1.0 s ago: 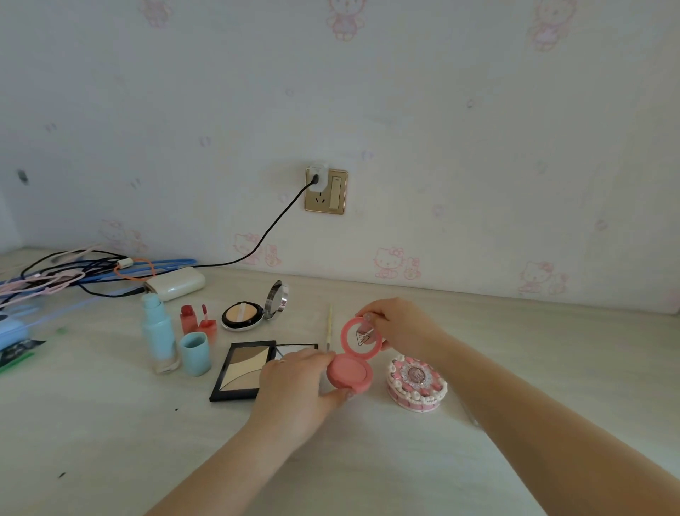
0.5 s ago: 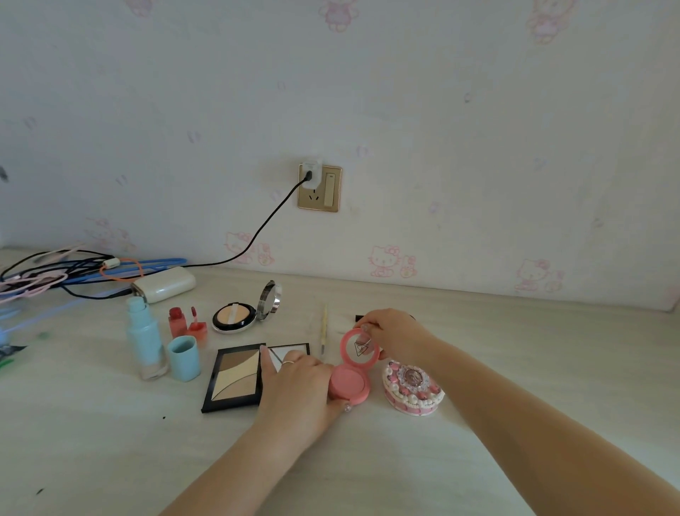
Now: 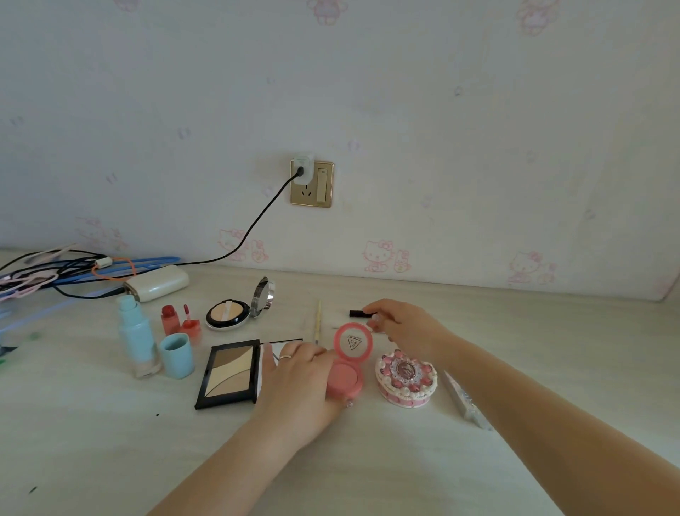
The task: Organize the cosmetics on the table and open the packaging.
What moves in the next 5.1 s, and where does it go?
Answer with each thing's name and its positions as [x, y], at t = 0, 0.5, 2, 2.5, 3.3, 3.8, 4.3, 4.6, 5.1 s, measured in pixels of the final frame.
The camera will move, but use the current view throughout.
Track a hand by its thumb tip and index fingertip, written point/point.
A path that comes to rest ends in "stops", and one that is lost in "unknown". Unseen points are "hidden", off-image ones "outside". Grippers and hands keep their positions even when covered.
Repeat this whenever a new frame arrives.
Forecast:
cake-decorated pink powder compact: [406, 378] [407, 377] [434, 367] [417, 368] [412, 371] [414, 369] [421, 368] [417, 372] [417, 372]
ornate silver eyeshadow palette: [466, 402] [466, 402] [466, 402] [466, 402] [466, 402] [473, 388] [485, 377] [540, 376] [562, 393]
left hand: [355, 390]/[340, 347] [409, 415]/[386, 351] [425, 400]/[404, 356] [425, 408]/[387, 339] [420, 412]/[397, 357] [427, 411]/[386, 368] [450, 395]/[427, 355] [508, 380]/[503, 363] [546, 394]/[563, 364]
right hand: [375, 315]/[361, 311] [405, 395]/[388, 337] [467, 309]/[445, 321] [442, 310]/[430, 330] [438, 313]/[445, 342] [463, 364]/[470, 332] [477, 393]/[487, 342] [529, 396]/[541, 338] [540, 418]/[580, 342]

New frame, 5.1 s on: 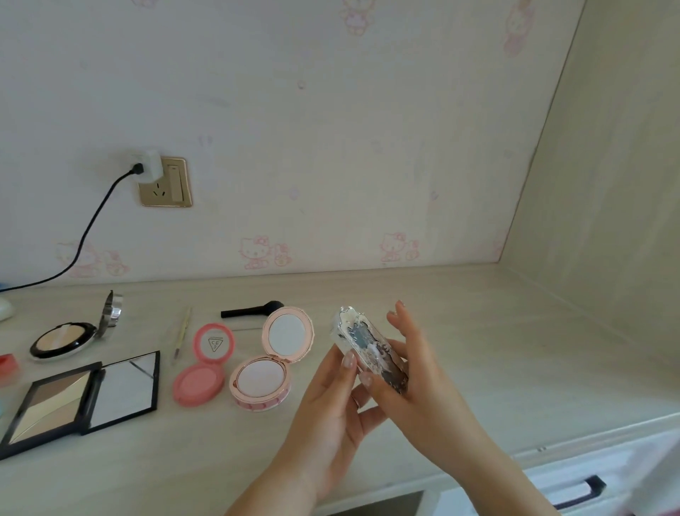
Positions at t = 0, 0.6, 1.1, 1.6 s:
ornate silver eyeshadow palette: [370, 350] [369, 360] [368, 356] [352, 357]
left hand: [358, 353]/[377, 325] [341, 349]/[366, 342] [335, 368]/[340, 350] [327, 369]/[339, 348]
right hand: [362, 376]/[390, 303] [394, 332]/[370, 330] [385, 328]/[374, 343] [366, 323]/[357, 341]

